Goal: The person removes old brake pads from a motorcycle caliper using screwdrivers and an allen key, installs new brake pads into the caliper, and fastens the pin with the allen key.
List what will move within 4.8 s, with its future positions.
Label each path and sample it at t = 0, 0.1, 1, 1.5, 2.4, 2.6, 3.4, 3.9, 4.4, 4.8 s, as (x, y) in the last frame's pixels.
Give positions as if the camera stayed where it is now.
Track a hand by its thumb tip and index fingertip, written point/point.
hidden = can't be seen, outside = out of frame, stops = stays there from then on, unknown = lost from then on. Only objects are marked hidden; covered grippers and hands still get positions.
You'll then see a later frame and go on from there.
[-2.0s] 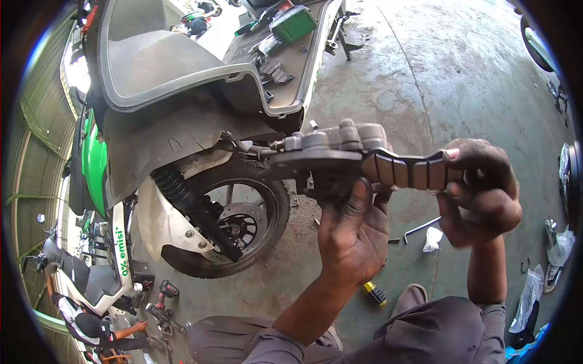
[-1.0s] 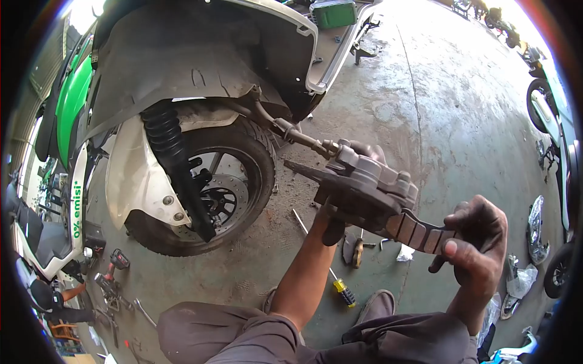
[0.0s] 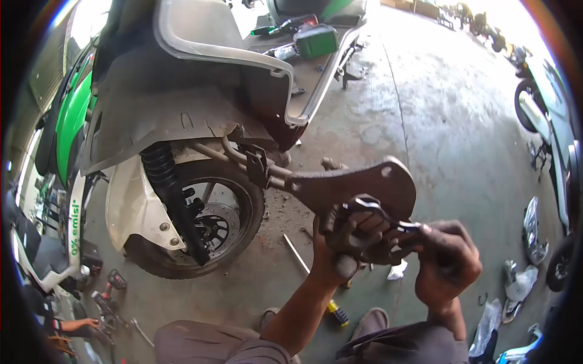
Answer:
grey brake caliper with bracket: (357, 207) (360, 208) (357, 197) (335, 209) (320, 211) (321, 207) (311, 223) (310, 219) (312, 218) (315, 220)
new grooved brake pad: (372, 221) (377, 221) (370, 208) (345, 220) hidden hidden hidden hidden hidden hidden
metal pad retaining pin: (360, 265) (360, 265) (360, 265) (360, 265) (361, 260) (373, 231) (366, 232) (364, 229) (362, 226) hidden
left hand: (333, 232)/(351, 207) (336, 235)/(349, 206) (347, 241)/(348, 192) (366, 227)/(324, 191) (324, 223)/(295, 177) (329, 225)/(299, 172) (310, 246)/(306, 179) (298, 251)/(308, 183) (329, 250)/(305, 188) (335, 252)/(298, 181)
right hand: (421, 235)/(422, 226) (420, 233)/(423, 230) (406, 233)/(412, 226) (396, 230)/(396, 226) (370, 260)/(368, 256) (383, 232)/(381, 226) (374, 229)/(376, 215) (342, 269)/(348, 224) (342, 259)/(359, 209) (367, 242)/(363, 221)

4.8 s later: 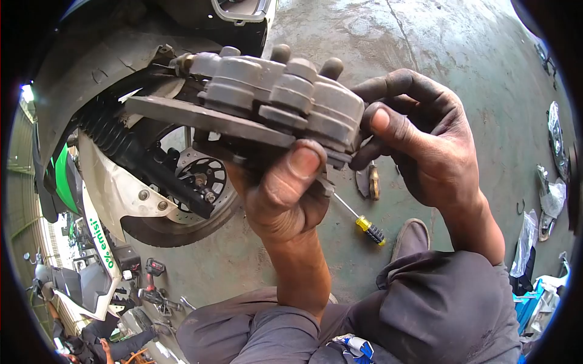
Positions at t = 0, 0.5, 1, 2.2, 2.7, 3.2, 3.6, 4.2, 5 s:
grey brake caliper with bracket: (269, 107) (274, 134) (313, 132) (323, 81) (317, 87) (323, 86) (332, 85) (326, 104) (317, 115)
new grooved brake pad: hidden hidden hidden hidden hidden (343, 114) (368, 125) (366, 149) (359, 164)
new black-backed brake pad: hidden hidden hidden (338, 80) (336, 102) (333, 124) (350, 137) (354, 164) (351, 176)
left hand: (310, 149)/(236, 67) (331, 164)/(260, 109) (346, 161)/(257, 120) (240, 132)/(286, 63) (267, 131)/(281, 70) (354, 105)/(293, 60) (337, 116)/(296, 44) (322, 144)/(277, 49) (316, 158)/(261, 52)
right hand: (371, 123)/(358, 93) outside outside (426, 77)/(371, 58) (424, 142)/(362, 97) (414, 181)/(428, 115) (382, 176)/(408, 75) (384, 174)/(407, 91) (391, 173)/(397, 109)

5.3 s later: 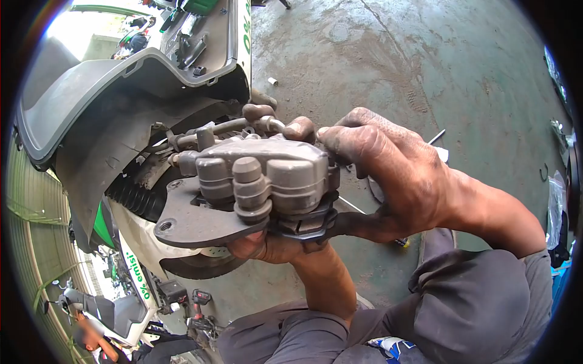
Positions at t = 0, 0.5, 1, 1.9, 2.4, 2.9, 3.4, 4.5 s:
grey brake caliper with bracket: (257, 185) (251, 192) (256, 176) (292, 189) (280, 249) (274, 267) (285, 241) (262, 252)
new grooved brake pad: (302, 216) (298, 221) (300, 198) hidden hidden hidden hidden hidden
new black-backed brake pad: (302, 230) (298, 233) (299, 210) hidden hidden hidden hidden hidden
metal pad retaining pin: hidden hidden hidden hidden (325, 241) (315, 261) (327, 236) hidden
silver allen key: (436, 137) (436, 137) (428, 145) (420, 150) (392, 138) (364, 127) (354, 133) (349, 234)
left hand: (239, 242)/(207, 134) (240, 243)/(202, 142) (253, 231)/(215, 135) (262, 199)/(253, 157) (235, 223)/(277, 190) (248, 274)/(258, 237) (241, 256)/(240, 223) (269, 270)/(244, 214)
right hand: (331, 222)/(317, 136) (333, 219)/(319, 153) (330, 208)/(326, 144) (428, 151)/(421, 148) (393, 115)/(393, 113) (359, 119)/(363, 116) (344, 92)/(338, 108) (298, 251)/(341, 277)

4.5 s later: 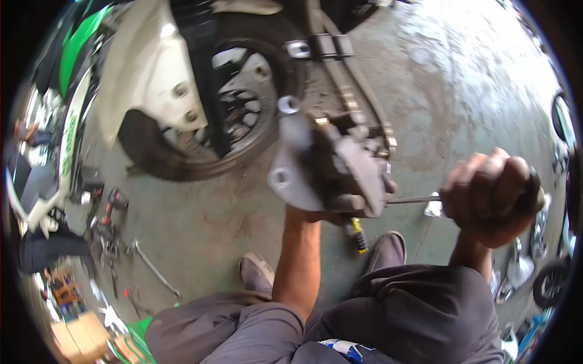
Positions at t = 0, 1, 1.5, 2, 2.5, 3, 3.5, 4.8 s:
grey brake caliper with bracket: (339, 168) (321, 147) (322, 154) (313, 150) (322, 140) (309, 131) (292, 152) (294, 139)
silver allen key: (435, 198) (442, 182) (425, 180) (418, 186) (410, 185) (419, 142) (422, 163) (386, 159)
left hand: (342, 195)/(338, 114) (328, 175)/(330, 111) (326, 180)/(328, 113) (319, 180)/(319, 108) (286, 131)/(318, 112) (310, 161)/(304, 109) (289, 210)/(294, 122) (289, 167)/(292, 119)
right hand: (548, 168)/(500, 213) (546, 160)/(506, 176) (544, 169)/(484, 197) (468, 171)/(450, 129) (428, 204)/(429, 206) (458, 162)/(416, 138) (401, 158)/(412, 154) (401, 219)/(365, 165)

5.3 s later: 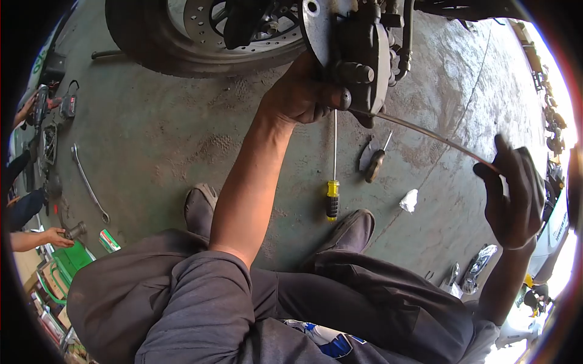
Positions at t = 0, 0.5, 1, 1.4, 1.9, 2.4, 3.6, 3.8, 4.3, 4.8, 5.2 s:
grey brake caliper with bracket: (360, 59) (370, 43) (365, 53) (362, 49) (361, 48) (355, 36) (346, 47) (361, 57) (405, 66) (413, 79) (402, 64)
silver allen key: (442, 139) (425, 128) (422, 129) (424, 137) (414, 149) (408, 122) (405, 143) (427, 126) (545, 159) (444, 147) (448, 137)
left hand: (349, 106)/(363, 38) (362, 116)/(360, 15) (358, 116)/(356, 23) (363, 126)/(349, 20) (357, 126)/(343, 15) (358, 117)/(334, 6) (351, 101)/(360, 37) (360, 115)/(375, 49) (413, 99)/(416, 49) (416, 114)/(419, 60) (426, 135)/(414, 64)
right hand: (479, 162)/(492, 131) (455, 141)/(467, 147) (461, 139)/(456, 125) (456, 173)/(449, 147) (446, 169)/(436, 144) (441, 147)/(441, 114) (422, 207)/(423, 177) (463, 148)/(457, 136) (541, 179)/(540, 139) (450, 154)/(454, 140) (448, 144)/(443, 143)

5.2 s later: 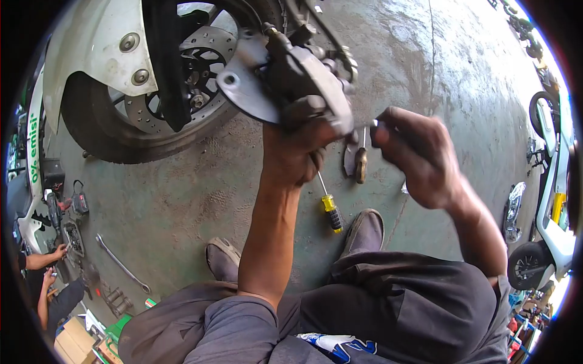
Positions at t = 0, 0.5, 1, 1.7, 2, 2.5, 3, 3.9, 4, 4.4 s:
grey brake caliper with bracket: (296, 82) (303, 81) (316, 104) (306, 100) (306, 100) (333, 110) (332, 92) (309, 92) (310, 92) (303, 85)
silver allen key: (375, 126) (370, 164) (336, 45) (412, 116) (371, 153) (392, 191) (339, 64) (386, 132) (383, 142) (376, 126)
left hand: (344, 140)/(317, 69) (352, 120)/(304, 55) (356, 160)/(326, 85) (321, 150)/(319, 68) (322, 152)/(322, 65) (369, 141)/(315, 69) (370, 149)/(336, 71) (330, 145)/(323, 57) (328, 146)/(323, 55) (352, 139)/(305, 59)
right hand: (379, 133)/(372, 135) (390, 193)/(368, 159) (366, 92)/(378, 53) (417, 138)/(414, 124) (387, 153)/(375, 129) (378, 123)/(370, 138) (372, 107)/(378, 76) (403, 144)/(402, 130) (396, 154)/(392, 138) (372, 136)/(372, 145)

